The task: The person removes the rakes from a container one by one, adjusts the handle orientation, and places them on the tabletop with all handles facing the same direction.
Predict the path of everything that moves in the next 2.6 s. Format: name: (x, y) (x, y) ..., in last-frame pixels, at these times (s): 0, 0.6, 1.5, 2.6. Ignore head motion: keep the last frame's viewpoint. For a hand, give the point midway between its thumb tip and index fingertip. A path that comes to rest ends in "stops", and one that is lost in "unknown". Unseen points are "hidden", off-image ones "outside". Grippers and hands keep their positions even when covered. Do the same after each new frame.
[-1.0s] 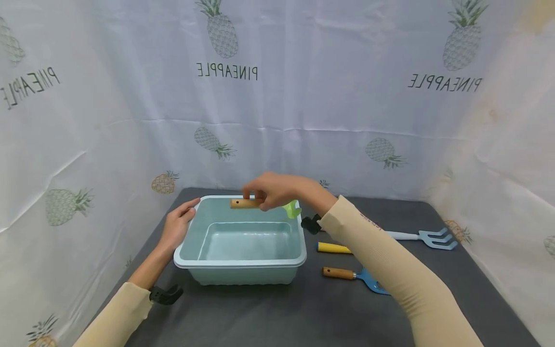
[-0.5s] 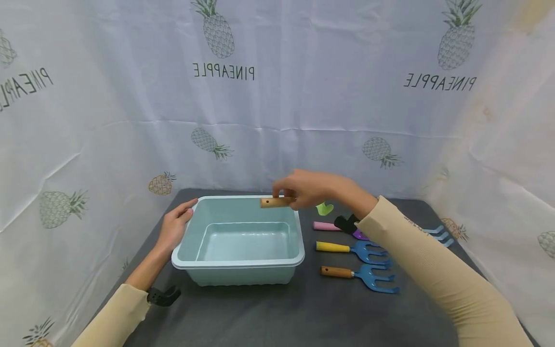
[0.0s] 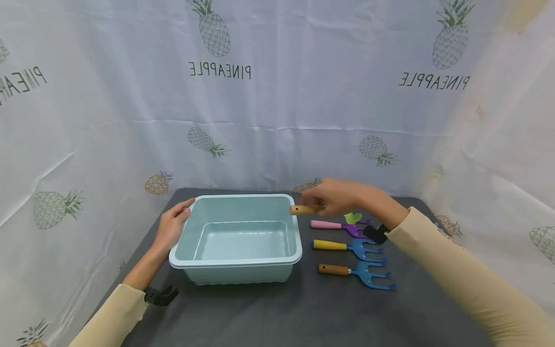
green hand rake with wooden handle: (326, 212) (364, 222) (409, 237) (419, 254)
right hand: (311, 214) (352, 225) (397, 238) (409, 254)

